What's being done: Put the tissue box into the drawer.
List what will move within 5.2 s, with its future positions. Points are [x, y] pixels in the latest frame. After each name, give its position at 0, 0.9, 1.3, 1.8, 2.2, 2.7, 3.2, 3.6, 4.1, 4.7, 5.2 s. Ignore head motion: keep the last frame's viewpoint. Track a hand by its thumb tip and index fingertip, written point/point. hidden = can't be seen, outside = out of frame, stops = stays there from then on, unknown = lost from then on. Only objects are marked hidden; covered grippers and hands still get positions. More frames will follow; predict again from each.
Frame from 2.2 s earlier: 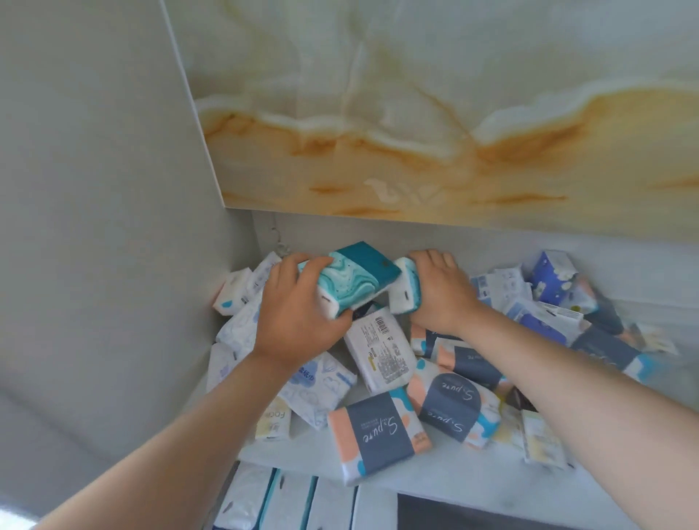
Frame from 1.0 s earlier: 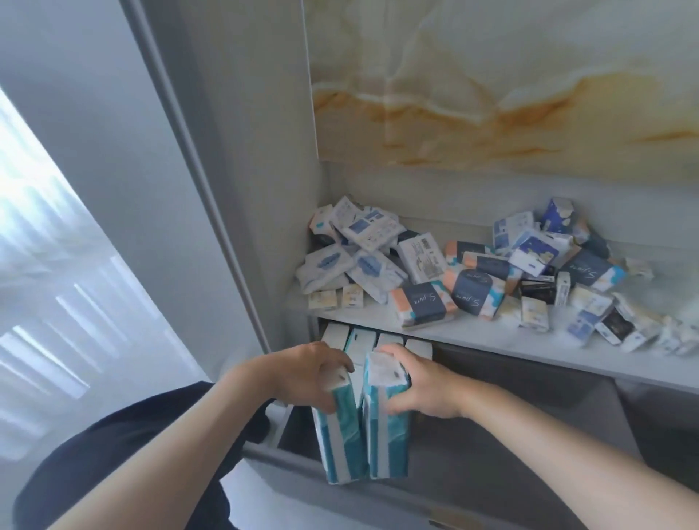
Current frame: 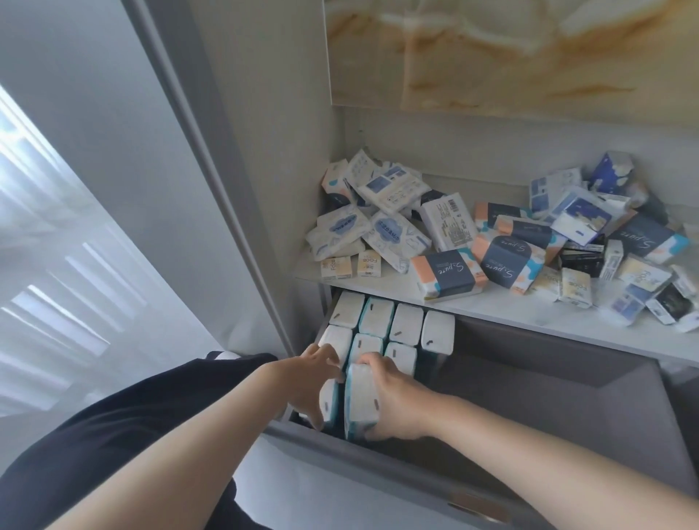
teal and white tissue pack: [329, 402] [325, 384] stops
teal and white tissue pack: [362, 402] [355, 418] stops
teal and white tissue pack: [438, 332] [435, 330] [434, 347] [426, 426] [388, 423] stops
navy and peach S.pure tissue pack: [448, 273] [448, 273] [448, 273] [448, 273] [448, 273] [448, 273] [453, 272] [447, 281] [457, 292] [462, 346] [458, 364]
navy and peach S.pure tissue pack: [507, 261] [507, 261] [507, 261] [507, 261] [507, 261] [507, 261] [507, 261] [507, 261] [507, 261] [495, 269] [529, 383]
left hand: [326, 420]/[347, 370] [399, 387]/[414, 351] [394, 384]/[419, 370] [390, 389]/[409, 354] [362, 396]/[399, 363] [374, 413]/[398, 361] [447, 291]/[446, 250] [444, 290]/[438, 262] [473, 299]/[455, 279] [460, 341]/[463, 309] [459, 374]/[448, 342]
right hand: [361, 439]/[353, 363] [431, 346]/[429, 334] [436, 370]/[441, 332] [439, 466]/[423, 387] [403, 427]/[410, 413] [409, 412]/[407, 378] [480, 279]/[475, 262] [475, 304]/[463, 261] [490, 293]/[478, 249] [510, 282]/[521, 260] [534, 362]/[550, 370]

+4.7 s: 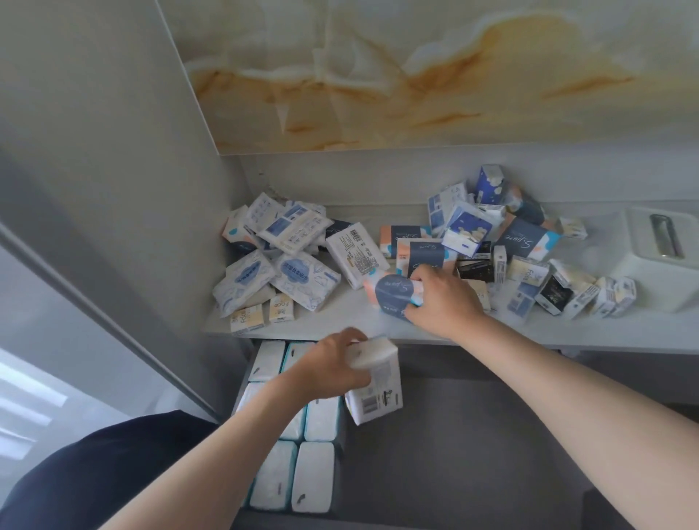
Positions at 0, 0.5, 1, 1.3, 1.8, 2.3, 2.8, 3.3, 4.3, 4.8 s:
navy and peach S.pure tissue pack: [374, 379] [382, 394] [371, 394] [372, 386] [375, 390] [377, 391] [374, 397] [366, 397] stops
navy and peach S.pure tissue pack: [395, 294] [441, 403] [413, 410] [418, 415] [415, 397] [405, 381] [381, 368] [367, 368] stops
navy and peach S.pure tissue pack: [426, 256] [426, 256] [426, 256] [426, 256] [426, 256] [426, 256] [426, 256] [426, 256] [412, 258] [394, 270]
left hand: [367, 376]/[368, 342] [382, 405]/[369, 373] [361, 400]/[375, 376] [359, 381]/[370, 361] [368, 397]/[372, 353] [383, 405]/[367, 364] [367, 396]/[357, 373] [354, 398]/[358, 369] [395, 265]/[397, 233] [389, 263]/[369, 220]
right hand: [408, 306]/[415, 281] [441, 381]/[458, 384] [404, 393]/[413, 374] [398, 403]/[414, 378] [420, 399]/[424, 367] [400, 381]/[413, 356] [398, 380]/[401, 360] [389, 396]/[375, 385] [416, 272]/[410, 232] [398, 277]/[392, 250]

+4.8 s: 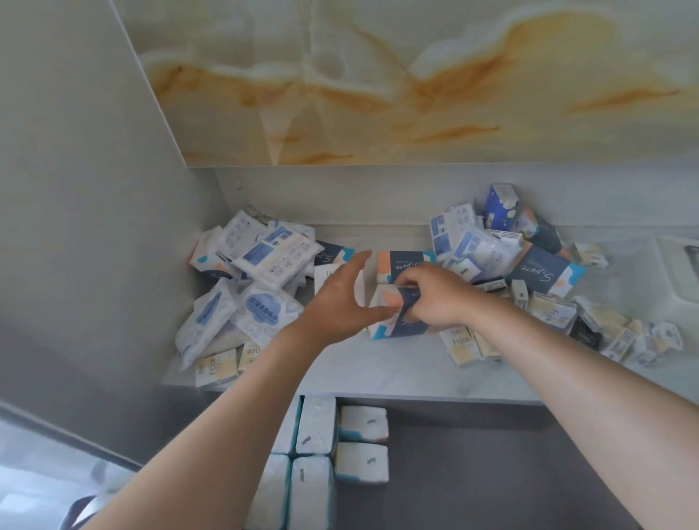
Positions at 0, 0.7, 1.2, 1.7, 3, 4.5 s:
navy and peach S.pure tissue pack: [398, 310] [357, 264] [330, 273] [361, 440] [380, 500] [363, 490]
navy and peach S.pure tissue pack: [405, 263] [407, 256] [376, 249] [408, 377] outside hidden
left hand: [393, 306]/[368, 250] [327, 241]/[336, 246] [316, 246]/[297, 234] [370, 452]/[368, 403] outside/[379, 499] [306, 289]/[312, 272]
right hand: [402, 319]/[394, 284] [386, 288]/[385, 258] [380, 271]/[376, 208] [405, 373]/[385, 316] outside [330, 309]/[325, 281]

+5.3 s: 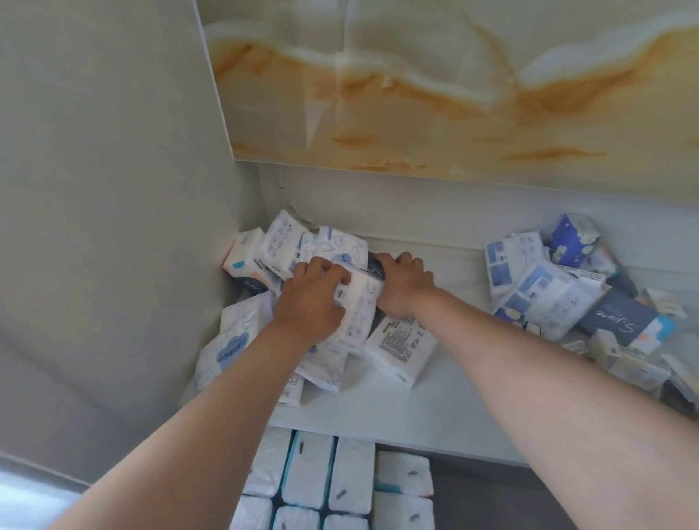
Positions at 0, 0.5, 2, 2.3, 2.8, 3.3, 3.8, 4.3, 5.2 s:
navy and peach S.pure tissue pack: [376, 268] [378, 250] [238, 199] [322, 251] outside outside outside outside outside
navy and peach S.pure tissue pack: [247, 259] [247, 259] [312, 217] [397, 276] outside outside outside outside outside
flat white wipes pack with blue squares: [347, 305] [372, 317] stops
left hand: [339, 304]/[346, 278] [390, 293]/[369, 227] [230, 210]/[194, 184] [293, 236]/[266, 200] outside/[446, 482] outside outside outside outside
right hand: [377, 296]/[376, 255] [383, 246]/[392, 221] [320, 219]/[332, 187] [411, 255]/[411, 226] [524, 479]/[527, 445] outside outside outside outside

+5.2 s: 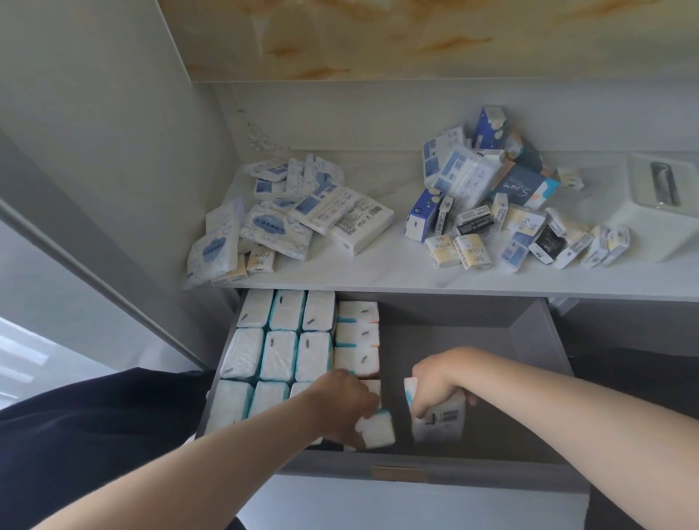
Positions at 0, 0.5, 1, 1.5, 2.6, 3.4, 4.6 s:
navy and peach S.pure tissue pack: [372, 431] [372, 424] [375, 425] [360, 429] [344, 431] [341, 420] [341, 420]
navy and peach S.pure tissue pack: [436, 412] [425, 419] [432, 413] hidden [418, 409] [372, 424] [371, 418]
left hand: [360, 438]/[364, 403] [375, 420]/[363, 380] [360, 407]/[352, 400] [348, 388]/[345, 373] [357, 406]/[353, 369] [337, 419]/[366, 362] [337, 317]/[349, 306]
right hand: [416, 415]/[430, 394] [403, 397]/[427, 400] [409, 422]/[412, 386] [374, 434]/[360, 397] [377, 370]/[387, 368] [364, 435]/[379, 421] [349, 309]/[352, 312]

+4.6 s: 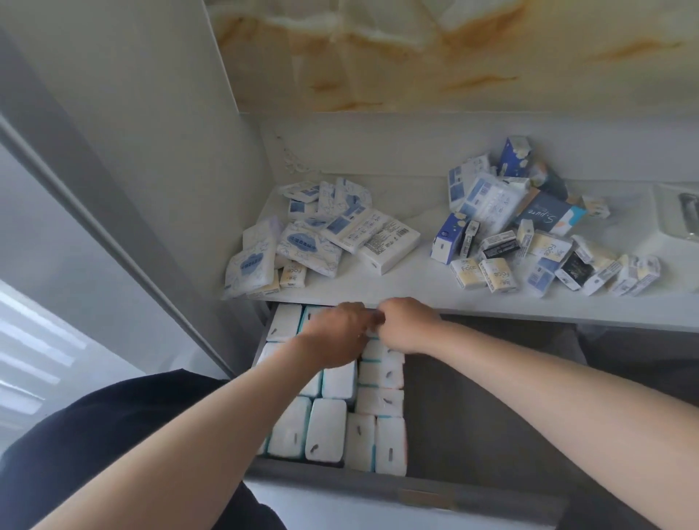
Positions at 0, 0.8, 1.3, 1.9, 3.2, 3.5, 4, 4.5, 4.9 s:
white tissue pack with barcode: [390, 245] [390, 245] [390, 245] [389, 244] [463, 170] [485, 176] [461, 180] [390, 312] [385, 357]
navy and peach S.pure tissue pack: [549, 213] [549, 213] [549, 213] [549, 213] [550, 208] [539, 207] [558, 158] [453, 300] [451, 371]
white wipes pack with blue cloud label: [249, 268] [288, 234] [367, 216] [371, 211] stops
white wipes pack with blue cloud label: [309, 248] [317, 244] [322, 241] [320, 228] [326, 236] stops
left hand: [366, 333]/[377, 322] [278, 249]/[281, 225] [307, 267]/[306, 239] [356, 256]/[366, 227] [456, 173]/[450, 160] [476, 182]/[475, 163] [447, 179]/[439, 161] [388, 284]/[381, 272] [388, 333]/[387, 314]
right hand: [378, 326]/[380, 329] [297, 231]/[294, 238] [370, 224]/[398, 200] [378, 264]/[393, 240] [527, 214]/[551, 196] [541, 221]/[553, 200] [551, 188]/[584, 152] [432, 296]/[443, 288] [433, 366]/[445, 365]

